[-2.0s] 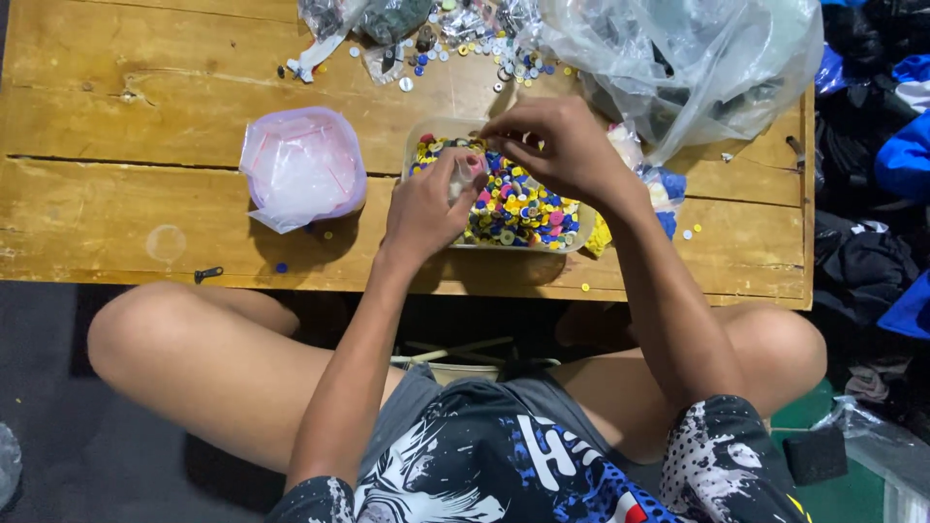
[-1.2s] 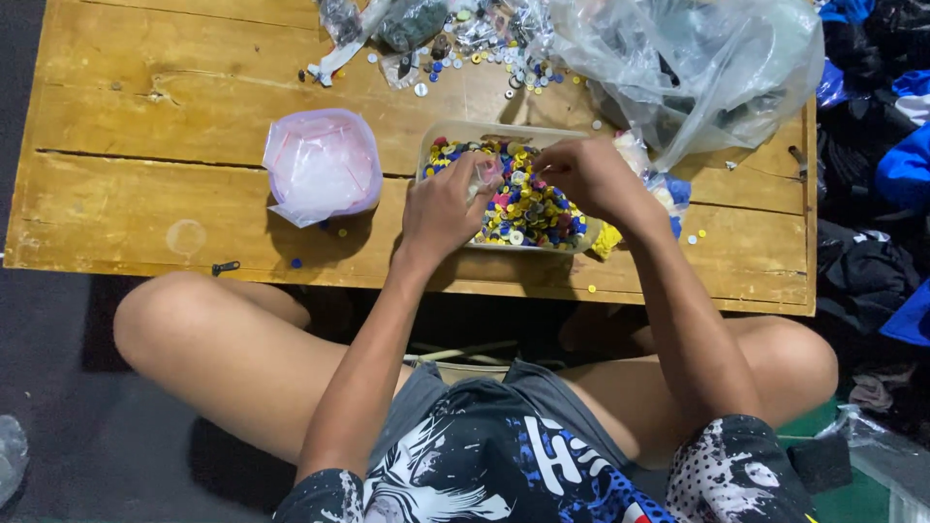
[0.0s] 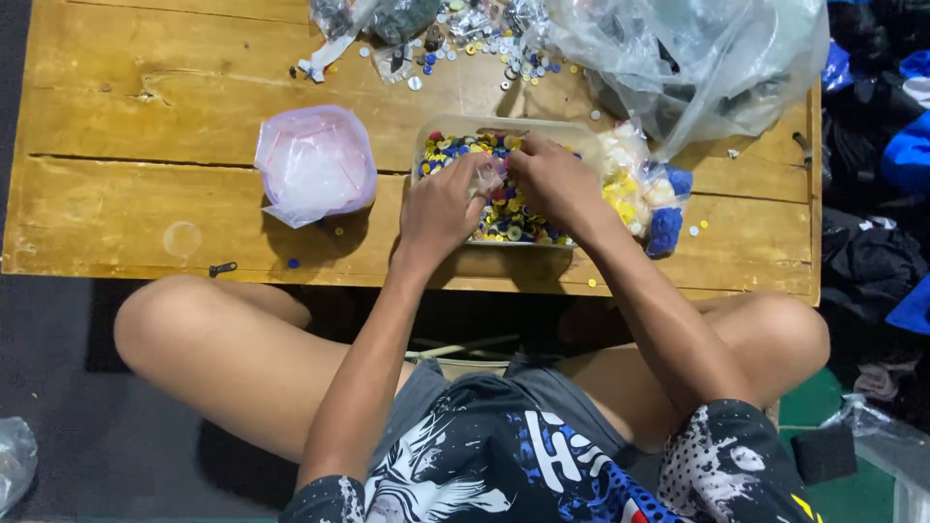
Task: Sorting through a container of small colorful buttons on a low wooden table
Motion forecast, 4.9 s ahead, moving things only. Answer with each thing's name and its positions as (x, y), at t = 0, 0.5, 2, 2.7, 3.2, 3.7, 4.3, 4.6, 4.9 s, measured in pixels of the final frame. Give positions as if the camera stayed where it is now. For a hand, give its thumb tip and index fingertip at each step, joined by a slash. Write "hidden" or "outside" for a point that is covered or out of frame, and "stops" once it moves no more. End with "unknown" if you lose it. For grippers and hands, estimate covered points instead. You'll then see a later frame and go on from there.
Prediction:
small clear plastic bag: (487, 177) (485, 180) (459, 174) (497, 202) (523, 199) (517, 212) (516, 213) (512, 213) (438, 171)
left hand: (481, 192)/(486, 165) (484, 199)/(486, 169) (486, 174)/(475, 155) (497, 224)/(507, 182) (521, 219)/(529, 187) (513, 239)/(528, 196) (509, 232)/(526, 203) (520, 231)/(531, 202) (464, 161)/(471, 154)
right hand: (518, 177)/(507, 170) (536, 164)/(536, 149) (527, 190)/(513, 183) (525, 193)/(513, 181) (550, 195)/(540, 185) (538, 199)/(524, 190) (527, 204)/(521, 199) (532, 207)/(518, 197) (521, 193)/(518, 153)

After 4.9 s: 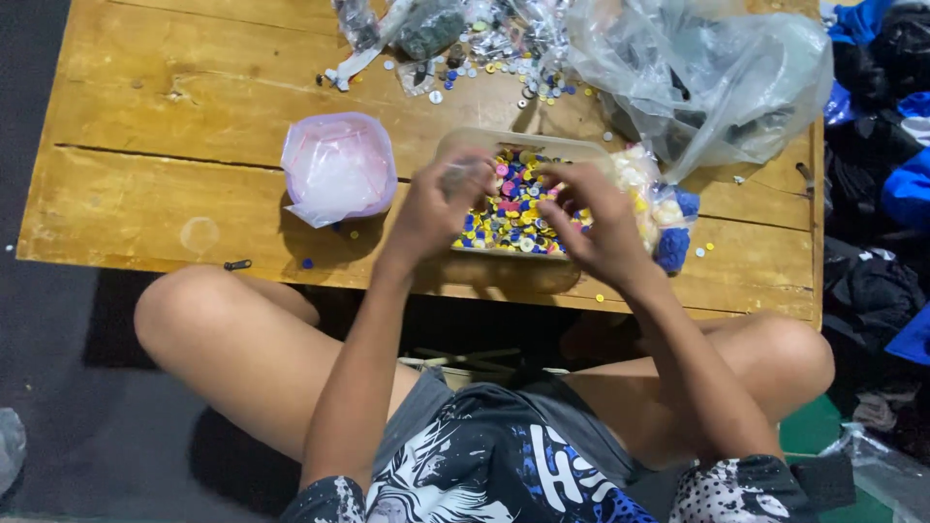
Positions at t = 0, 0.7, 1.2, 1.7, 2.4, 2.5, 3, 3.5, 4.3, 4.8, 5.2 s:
small clear plastic bag: (462, 179) (435, 173) (468, 182) (472, 181) (502, 200) (489, 191) (473, 178) (478, 179) (495, 200) (470, 180) (456, 176)
left hand: (487, 170)/(495, 165) (469, 169)/(469, 172) (498, 183)/(497, 178) (505, 171)/(503, 169) (509, 214)/(517, 189) (508, 193)/(514, 181) (504, 168)/(502, 169) (507, 166)/(501, 173) (499, 215)/(508, 195) (493, 171)/(485, 165) (482, 161)/(471, 163)
right hand: (540, 204)/(540, 166) (495, 218)/(486, 217) (545, 189)/(531, 173) (509, 224)/(506, 214) (528, 185)/(514, 180) (530, 176)/(524, 169) (495, 233)/(488, 225) (520, 204)/(512, 191) (517, 193)/(506, 185) (500, 211)/(490, 201) (489, 232)/(483, 229)

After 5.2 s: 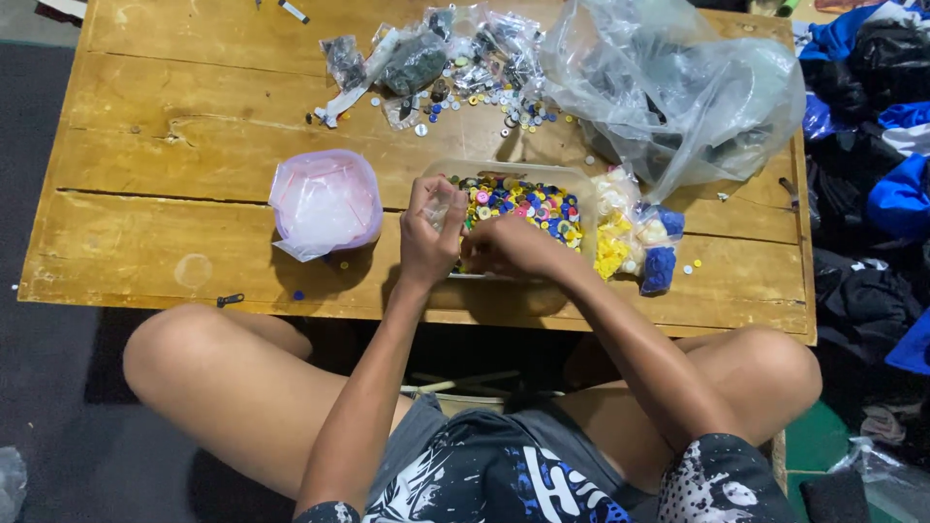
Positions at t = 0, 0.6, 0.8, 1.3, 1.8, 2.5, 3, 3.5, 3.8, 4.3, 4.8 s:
small clear plastic bag: (437, 209) (464, 213) (482, 222) (476, 227) (479, 229) (481, 220) (482, 227) (498, 224) (496, 229) (488, 219) (489, 220)
left hand: (461, 194)/(452, 195) (492, 210)/(477, 204) (499, 235)/(486, 218) (483, 238)/(483, 223) (476, 246)/(497, 214) (474, 244)/(493, 220) (501, 248)/(497, 213) (496, 248)/(504, 219) (491, 254)/(501, 223) (490, 243)/(504, 213) (506, 239)/(501, 197)
right hand: (475, 260)/(470, 257) (513, 197)/(508, 187) (505, 199)/(494, 186) (491, 234)/(483, 221) (495, 229)/(484, 215) (504, 226)/(486, 215) (502, 225)/(496, 214) (516, 222)/(510, 209) (510, 226)/(501, 218) (508, 224)/(509, 217) (515, 217)/(501, 210)

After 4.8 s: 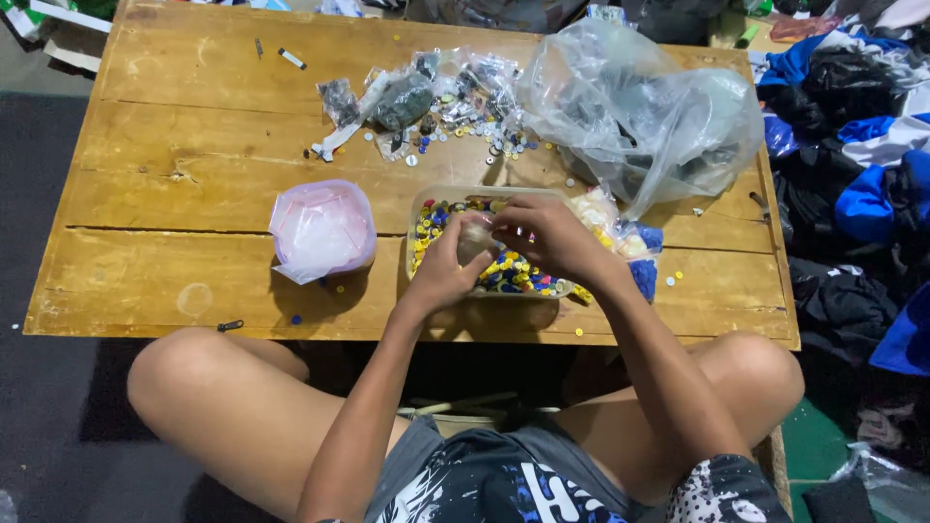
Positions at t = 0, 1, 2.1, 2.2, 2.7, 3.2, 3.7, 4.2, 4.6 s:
small clear plastic bag: (475, 238) (435, 218) (435, 222) (434, 218) (438, 220) (442, 220) (447, 223) (463, 234) (466, 235)
left hand: (492, 255)/(486, 217) (453, 212)/(449, 200) (450, 215)/(444, 202) (452, 215)/(445, 201) (457, 217)/(450, 201) (461, 217)/(451, 201) (468, 220)/(458, 202) (484, 233)/(473, 212) (489, 237)/(476, 213)
right hand: (499, 234)/(485, 228) (513, 249)/(500, 245) (466, 226)/(456, 221) (471, 231)/(462, 225) (489, 248)/(490, 241) (499, 239)/(486, 234) (508, 237)/(497, 235) (515, 229)/(498, 217) (513, 224)/(505, 215)

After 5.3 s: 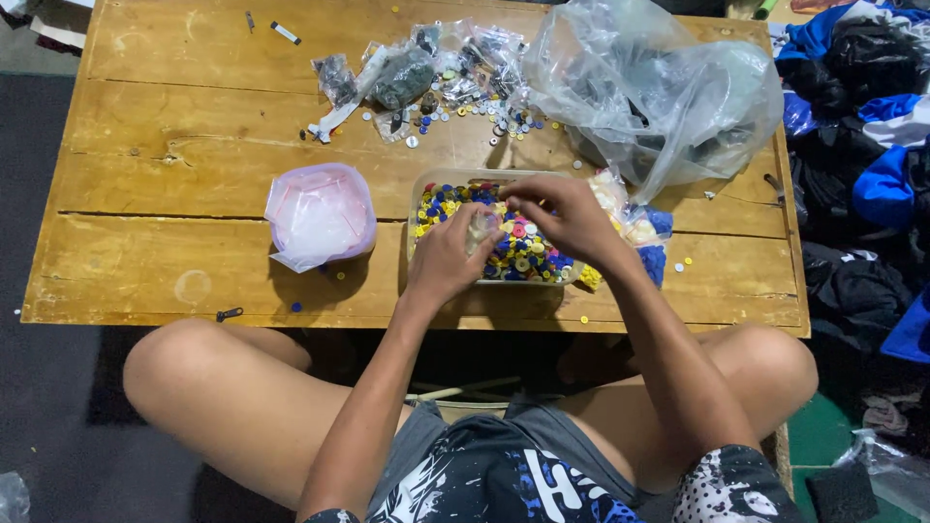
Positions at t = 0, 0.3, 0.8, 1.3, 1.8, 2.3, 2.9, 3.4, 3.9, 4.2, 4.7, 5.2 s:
small clear plastic bag: (481, 228) (469, 221) (452, 213) (453, 216) (457, 221) (443, 208) (457, 213) (471, 217) stops
left hand: (499, 238)/(487, 213) (485, 217)/(477, 209) (469, 206)/(457, 195) (463, 210)/(466, 205) (485, 217)/(472, 211) (464, 207)/(458, 196) (467, 218)/(455, 191) (478, 228)/(476, 202) (473, 232)/(476, 198) (471, 231)/(472, 195) (474, 230)/(475, 196) (478, 227)/(477, 195)
right hand: (510, 200)/(499, 192) (519, 234)/(519, 216) (527, 223)/(502, 201) (507, 231)/(495, 210) (518, 210)/(508, 200) (516, 249)/(507, 214) (518, 222)/(507, 203) (530, 271)/(525, 223) (522, 222)/(509, 205) (532, 218)/(513, 205) (545, 206)/(529, 198) (512, 253)/(495, 229)

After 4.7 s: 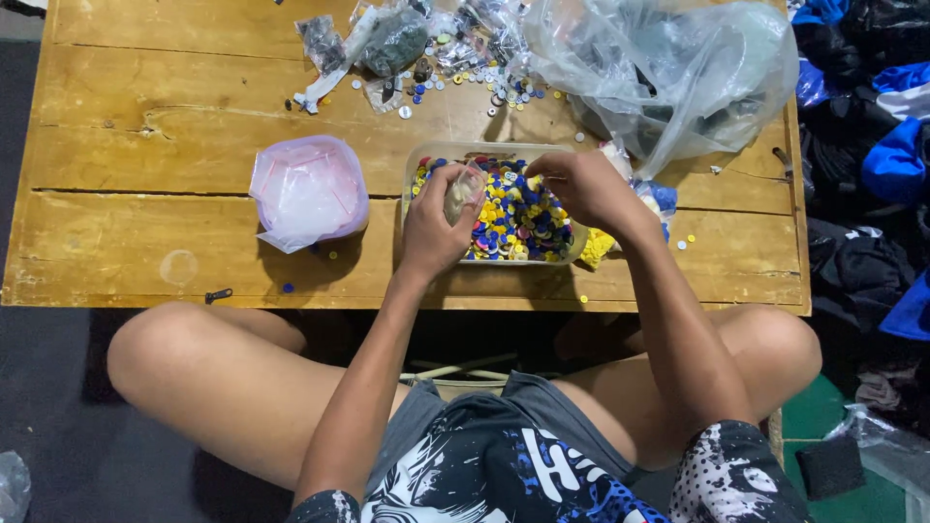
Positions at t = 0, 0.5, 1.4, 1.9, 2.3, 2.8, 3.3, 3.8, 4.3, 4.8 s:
small clear plastic bag: (464, 193) (464, 194) (462, 194) (462, 192) (461, 193) (451, 185) (451, 186) (451, 185) (421, 168) (413, 165)
left hand: (470, 208)/(471, 172) (475, 205)/(474, 170) (471, 203)/(474, 169) (471, 204)/(472, 171) (474, 201)/(473, 172) (473, 189)/(460, 164) (469, 186)/(460, 167) (468, 188)/(459, 167) (440, 169)/(435, 154) (432, 164)/(425, 152)
right hand: (545, 181)/(528, 173) (510, 230)/(492, 205) (520, 248)/(511, 208) (529, 196)/(507, 178) (541, 187)/(521, 176) (503, 231)/(487, 214) (532, 192)/(526, 181) (517, 210)/(508, 196) (471, 215)/(457, 189) (514, 209)/(505, 211)

